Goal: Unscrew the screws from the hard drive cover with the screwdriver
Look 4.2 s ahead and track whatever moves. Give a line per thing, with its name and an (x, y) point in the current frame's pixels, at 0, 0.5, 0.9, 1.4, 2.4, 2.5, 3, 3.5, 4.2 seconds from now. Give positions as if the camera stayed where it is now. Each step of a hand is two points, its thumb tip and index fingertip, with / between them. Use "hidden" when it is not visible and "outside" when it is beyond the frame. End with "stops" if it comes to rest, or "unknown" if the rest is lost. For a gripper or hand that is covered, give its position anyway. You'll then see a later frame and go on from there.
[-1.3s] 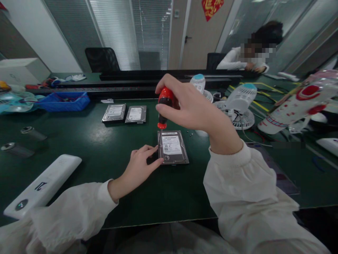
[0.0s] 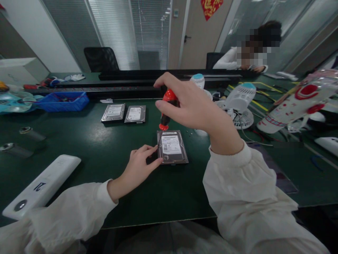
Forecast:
right hand: (157, 103)/(154, 92) (157, 104)/(161, 95) (163, 106)/(158, 102) (157, 100)/(147, 93) (156, 102)/(152, 97) (154, 100)/(150, 95) (157, 100)/(151, 97) (158, 102)/(161, 95) (153, 102)/(155, 98)

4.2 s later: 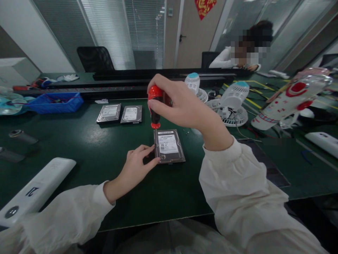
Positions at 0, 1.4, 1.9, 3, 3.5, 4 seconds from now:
red and black screwdriver: (155, 115) (158, 115) (164, 107) (235, 149) (234, 153) (219, 158)
left hand: (157, 157)/(156, 146) (158, 156)/(156, 144) (157, 157)/(156, 144) (155, 149)/(156, 146) (153, 146)/(155, 145) (154, 146)/(155, 147)
right hand: (147, 102)/(150, 98) (147, 109)/(150, 98) (156, 103)/(165, 89) (239, 154)/(253, 151) (236, 158)/(249, 155) (221, 165)/(227, 161)

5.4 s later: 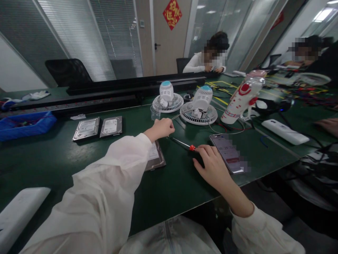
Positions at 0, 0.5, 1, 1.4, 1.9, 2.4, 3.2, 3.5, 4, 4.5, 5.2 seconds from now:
red and black screwdriver: (194, 149) (194, 150) (195, 150) (213, 115) (145, 105) (141, 113) (135, 122) (132, 123) (131, 122) (137, 124) (137, 122)
hard drive with white label: (154, 154) (154, 154) (154, 154) (150, 152) (152, 153) (162, 164) stops
left hand: (172, 130)/(172, 132) (170, 128)/(169, 129) (135, 137)/(133, 136) (135, 140)/(126, 133) (139, 143)/(135, 139) (147, 153)/(144, 146) (147, 154)/(146, 149) stops
right hand: (195, 157)/(194, 152) (198, 156)/(195, 152) (201, 157)/(201, 153) (211, 121)/(233, 111) (142, 99)/(152, 79) (137, 112)/(141, 90) (131, 125)/(131, 105) (129, 123)/(127, 107) (121, 106)/(130, 109) (125, 105)/(125, 107) (126, 109)/(122, 102)

